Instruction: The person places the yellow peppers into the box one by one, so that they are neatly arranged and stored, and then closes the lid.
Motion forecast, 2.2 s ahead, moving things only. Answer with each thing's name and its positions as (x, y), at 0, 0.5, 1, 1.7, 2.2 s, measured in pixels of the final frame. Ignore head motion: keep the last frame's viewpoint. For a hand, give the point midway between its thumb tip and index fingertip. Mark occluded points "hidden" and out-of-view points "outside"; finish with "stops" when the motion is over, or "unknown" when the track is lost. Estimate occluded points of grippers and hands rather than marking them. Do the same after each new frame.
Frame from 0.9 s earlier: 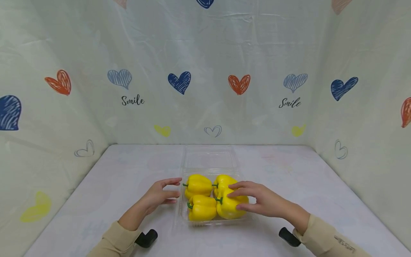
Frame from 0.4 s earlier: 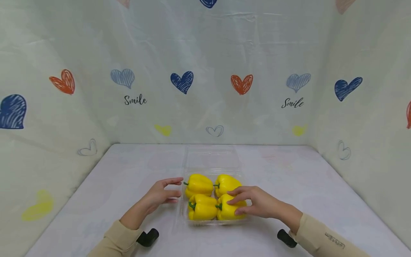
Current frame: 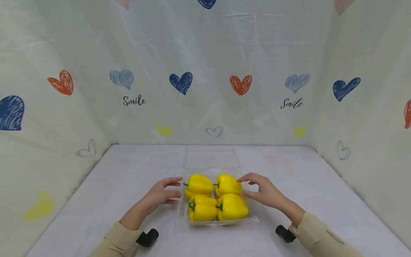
clear plastic box lid: (211, 158) (211, 158) (211, 158) (214, 156) (217, 192)
left hand: (179, 187) (178, 173) (180, 170) (178, 174) unknown
right hand: (238, 189) (240, 171) (237, 170) (243, 170) unknown

